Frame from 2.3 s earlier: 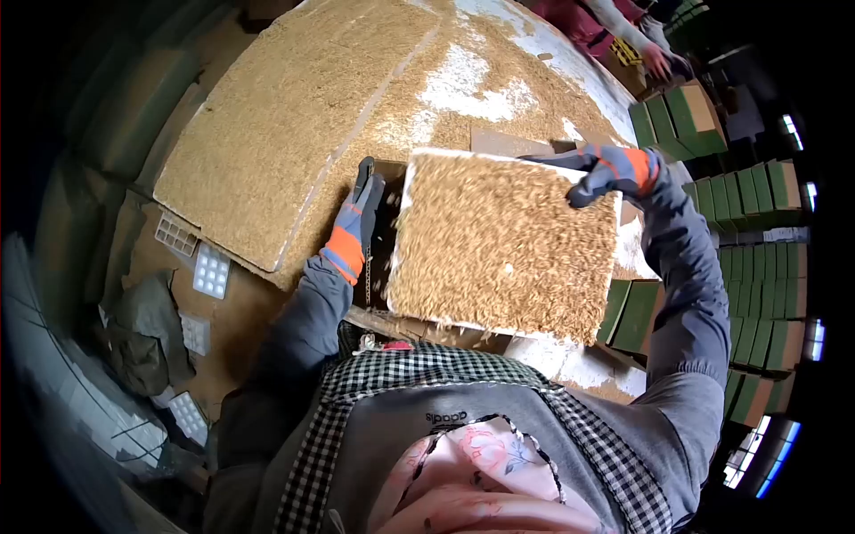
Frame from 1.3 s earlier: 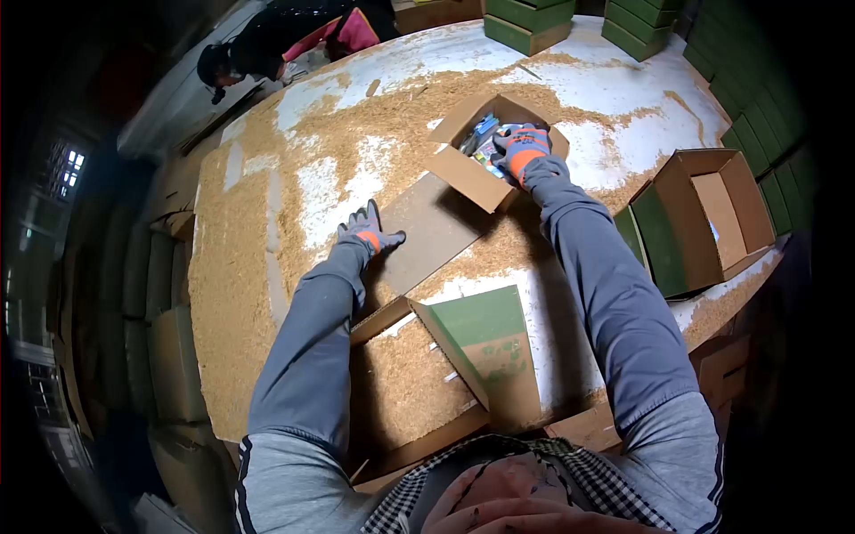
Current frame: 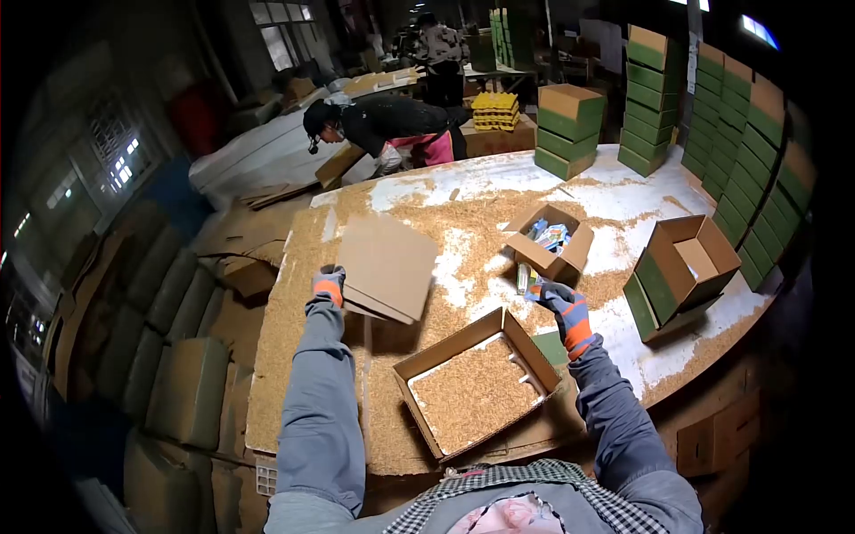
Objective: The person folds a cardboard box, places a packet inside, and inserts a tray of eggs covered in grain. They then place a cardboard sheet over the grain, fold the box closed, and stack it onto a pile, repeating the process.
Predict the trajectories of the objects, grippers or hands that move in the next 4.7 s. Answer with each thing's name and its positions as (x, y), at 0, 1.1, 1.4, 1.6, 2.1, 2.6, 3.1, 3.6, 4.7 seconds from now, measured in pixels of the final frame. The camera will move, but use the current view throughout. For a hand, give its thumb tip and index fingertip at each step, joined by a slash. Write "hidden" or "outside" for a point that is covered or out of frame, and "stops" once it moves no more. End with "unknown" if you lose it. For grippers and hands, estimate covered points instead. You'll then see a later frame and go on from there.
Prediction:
green and brown cardboard box: (477, 384) (554, 345) (723, 222) (709, 234) (698, 238) stops
small colorful packet: (530, 282) (557, 348) (719, 242) (709, 237) hidden hidden hidden hidden hidden
brown cardboard sheet: (385, 270) (566, 348) (721, 226) (713, 226) stops
green and brown cardboard box: (550, 350) (550, 350) (550, 350) (550, 350) (550, 350) (484, 382) (506, 350) (477, 391) (464, 398)
left hand: (344, 264)/(341, 266) (493, 375)/(501, 363) (686, 248)/(682, 247) (679, 257)/(677, 251) (489, 397)/(454, 388) (402, 410)/(389, 396) (501, 389)/(498, 377) (454, 411)/(442, 372) (429, 397)/(401, 373)
right hand: (548, 291)/(542, 284) (646, 329)/(630, 320) (758, 232)/(747, 224) (738, 244)/(729, 242) (657, 340)/(660, 317) (484, 434)/(452, 414) (538, 301)/(533, 280) (521, 353)/(527, 332) (333, 302)/(348, 284)

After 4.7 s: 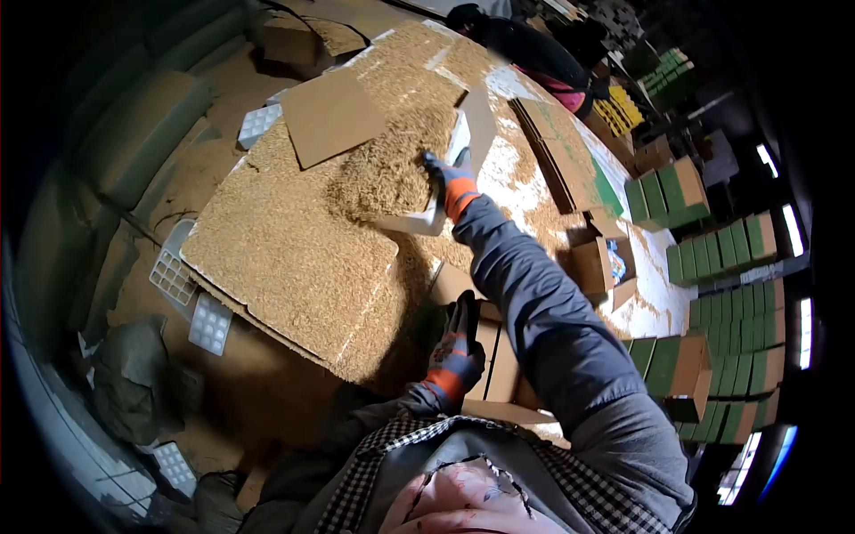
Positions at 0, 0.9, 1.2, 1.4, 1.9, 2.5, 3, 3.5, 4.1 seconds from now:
brown cardboard sheet: (333, 116) (333, 116) (333, 116) (333, 116) (353, 114) (525, 376) (581, 381) hidden hidden
green and brown cardboard box: (492, 358) (497, 361) (501, 363) (507, 359) (508, 366) (508, 366) (581, 367) (729, 394) (717, 384)
white egg tray covered in grain: (401, 167) (496, 367) (501, 365) (501, 365) (501, 365) hidden hidden hidden hidden
small colorful packet: hidden hidden hidden hidden (616, 258) (512, 378) (581, 392) hidden hidden
left hand: (476, 344)/(466, 298) (452, 321)/(454, 300) (468, 326)/(467, 305) (468, 304)/(460, 277) (352, 151)/(363, 133) (503, 379)/(528, 364) (532, 367)/(542, 355) (716, 373)/(714, 374) (469, 366)/(455, 339)
right hand: (435, 152)/(455, 144) (525, 343)/(517, 315) (621, 259)/(626, 249) (605, 259)/(611, 257) (628, 267)/(631, 261) (507, 401)/(525, 360) (608, 419)/(606, 403) (716, 415)/(717, 405) (594, 404)/(604, 384)

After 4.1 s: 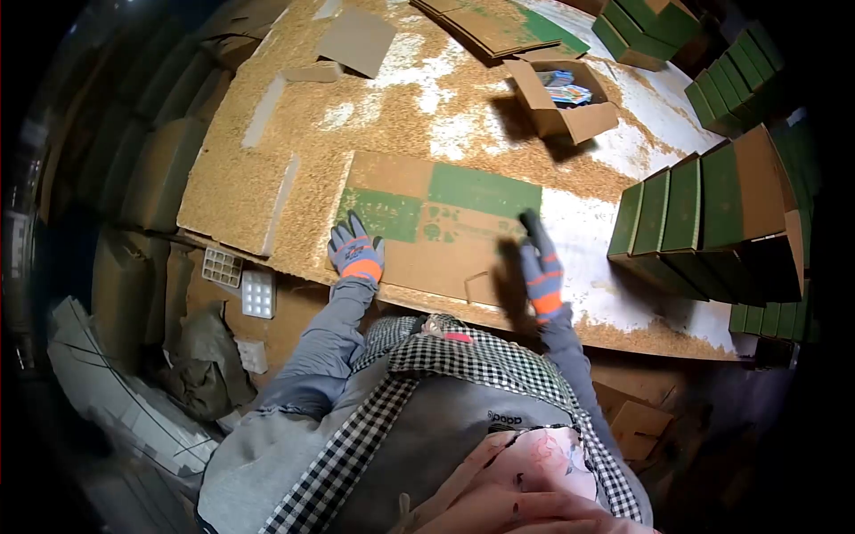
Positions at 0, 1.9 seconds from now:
green and brown cardboard box: (438, 224) (468, 182)
left hand: (385, 235)/(354, 208) (312, 139)/(313, 122)
right hand: (537, 250)/(546, 219) (487, 238)/(492, 224)

